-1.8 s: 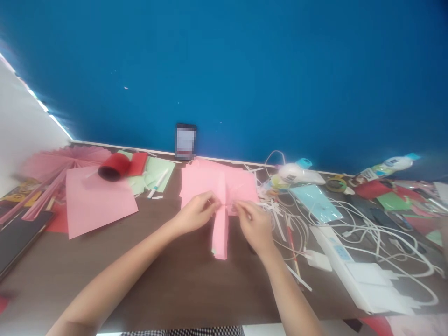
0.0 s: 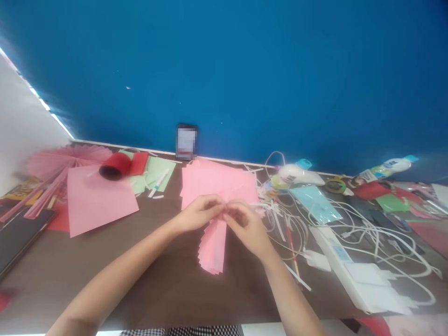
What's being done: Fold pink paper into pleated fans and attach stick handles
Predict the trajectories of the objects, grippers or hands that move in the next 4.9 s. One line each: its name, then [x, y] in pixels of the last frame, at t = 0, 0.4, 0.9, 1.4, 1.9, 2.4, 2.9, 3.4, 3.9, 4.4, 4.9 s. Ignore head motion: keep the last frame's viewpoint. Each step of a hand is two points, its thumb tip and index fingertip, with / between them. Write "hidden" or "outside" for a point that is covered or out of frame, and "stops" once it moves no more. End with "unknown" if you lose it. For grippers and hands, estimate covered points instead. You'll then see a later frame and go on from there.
pink pleated paper fan: [216, 231] [217, 226] [216, 231] [212, 229] [208, 231] [213, 231] [209, 233] [208, 228] [207, 211] [208, 207] [207, 207]
left hand: [226, 206]/[227, 214] [222, 203]/[225, 208] [221, 207]/[224, 213] [220, 206]/[220, 213] [218, 207]/[220, 213] [216, 208]/[220, 214] [215, 203]/[220, 209] [216, 203]/[222, 209] [212, 199]/[215, 207] [206, 188]/[204, 194] [204, 185]/[202, 191]
right hand: [226, 213]/[224, 211] [228, 210]/[226, 213] [223, 208]/[223, 209] [223, 208]/[221, 210] [218, 212]/[221, 210] [216, 209]/[216, 207] [216, 206]/[214, 206] [215, 208]/[215, 203] [218, 205]/[217, 208] [224, 204]/[223, 210] [225, 200]/[225, 205]

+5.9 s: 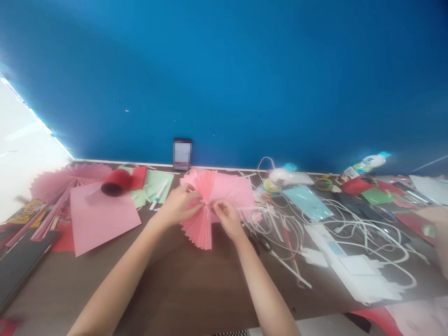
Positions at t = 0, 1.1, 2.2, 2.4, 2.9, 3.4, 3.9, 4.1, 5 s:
pink pleated paper fan: [200, 213] [193, 231] [200, 226] [200, 225] [199, 222] [195, 228] [194, 228] [194, 228] [200, 246]
black-handled scissors: [259, 240] [259, 240] [255, 240] [255, 238] [253, 226] [228, 223] [229, 222] [227, 223] [257, 220]
left hand: [201, 204]/[203, 202] [212, 203]/[211, 211] [207, 206]/[210, 209] [208, 206]/[212, 204] [205, 204]/[212, 199] [208, 205]/[214, 198] [207, 204]/[211, 201] [209, 205]/[211, 203] [159, 189]/[169, 179]
right hand: [215, 205]/[214, 208] [211, 212]/[210, 214] [256, 236]/[261, 242] [261, 244]/[262, 248] [257, 238]/[257, 231] [236, 231]/[241, 232] [237, 228]/[244, 234] [233, 229]/[242, 232] [258, 227]/[262, 228]

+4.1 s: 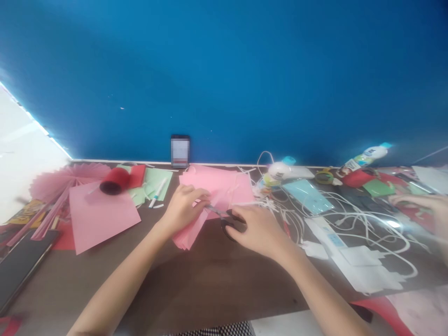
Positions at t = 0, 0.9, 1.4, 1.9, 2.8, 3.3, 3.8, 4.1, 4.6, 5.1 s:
pink pleated paper fan: [193, 224] [200, 241] [200, 241] [198, 244] [205, 229] [205, 233] stops
black-handled scissors: [225, 217] [256, 214] [258, 218] [260, 220] stops
left hand: [207, 200]/[209, 198] [157, 186]/[167, 176] [183, 205]/[193, 200] [190, 217]/[192, 216] [192, 206]/[193, 207] [192, 207]/[193, 207] [192, 208]/[192, 208] [192, 210]/[191, 209] [190, 209]/[192, 210] [197, 212]/[197, 215]
right hand: [232, 223]/[240, 226] [257, 221]/[261, 223] [260, 224]/[255, 217] [209, 220]/[206, 221] [210, 210]/[206, 212] [209, 211]/[205, 214] [208, 214]/[203, 217] [212, 213]/[205, 212] [208, 214]/[206, 218] [209, 217]/[207, 220]

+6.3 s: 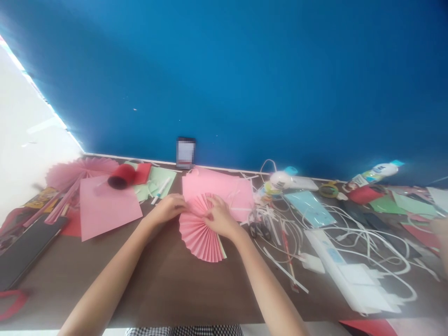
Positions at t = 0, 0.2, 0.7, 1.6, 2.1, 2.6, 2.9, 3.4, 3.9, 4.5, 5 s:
pink pleated paper fan: [202, 230] [201, 234] [202, 224] [189, 226] [190, 196] [191, 189] [192, 193] [166, 187] [147, 194] stops
flat pink paper sheet: [109, 206] [109, 206] [109, 206] [109, 206] [109, 206] [109, 206] [109, 206] [109, 206] [109, 208] [103, 204] [152, 210]
left hand: [188, 209]/[189, 212] [189, 211]/[190, 213] [185, 201]/[188, 194] [187, 207]/[192, 200] [174, 189]/[173, 190] [174, 187]/[178, 186] [175, 190]/[180, 189] [152, 187]/[153, 186] [104, 188]/[107, 180] [89, 218]/[87, 213] unknown
right hand: [205, 218]/[205, 224] [203, 219]/[205, 226] [206, 211]/[202, 217] [218, 202]/[220, 197] [213, 208]/[214, 206] [197, 213]/[208, 197] [199, 213]/[214, 194] [216, 208]/[222, 198] [215, 209]/[219, 199] [212, 210]/[209, 207] [212, 211]/[209, 206]

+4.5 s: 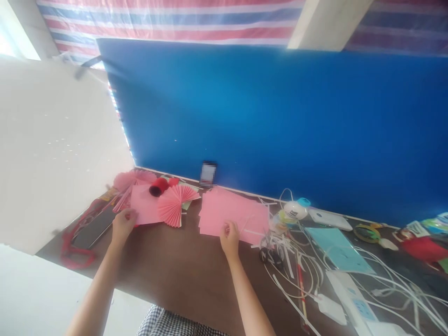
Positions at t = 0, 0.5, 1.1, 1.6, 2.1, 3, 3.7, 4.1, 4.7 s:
flat pink paper sheet: [145, 205] [177, 217] [218, 231] [217, 227] [215, 240] [214, 243] [215, 242] [218, 237] [218, 229]
small white paper strip: hidden hidden [222, 211] [222, 211] [222, 211] [219, 221] [223, 221] hidden hidden
right hand: [225, 227]/[223, 223] [225, 227]/[223, 222] [242, 259]/[232, 243] [233, 256]/[223, 246] [233, 237]/[228, 227] [230, 226]/[227, 227] [229, 227]/[231, 224] unknown

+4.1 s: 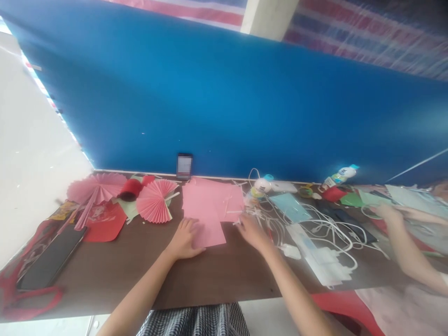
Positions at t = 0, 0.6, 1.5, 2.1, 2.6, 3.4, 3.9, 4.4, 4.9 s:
flat pink paper sheet: [205, 224] [204, 217] [203, 217] [203, 216] [208, 218] [202, 202] stops
left hand: [202, 246]/[204, 226] [196, 236]/[195, 240] [191, 237]/[187, 240] [193, 247]/[202, 241] [194, 236]/[194, 237] [203, 222]/[205, 212] [203, 221]/[205, 207] stops

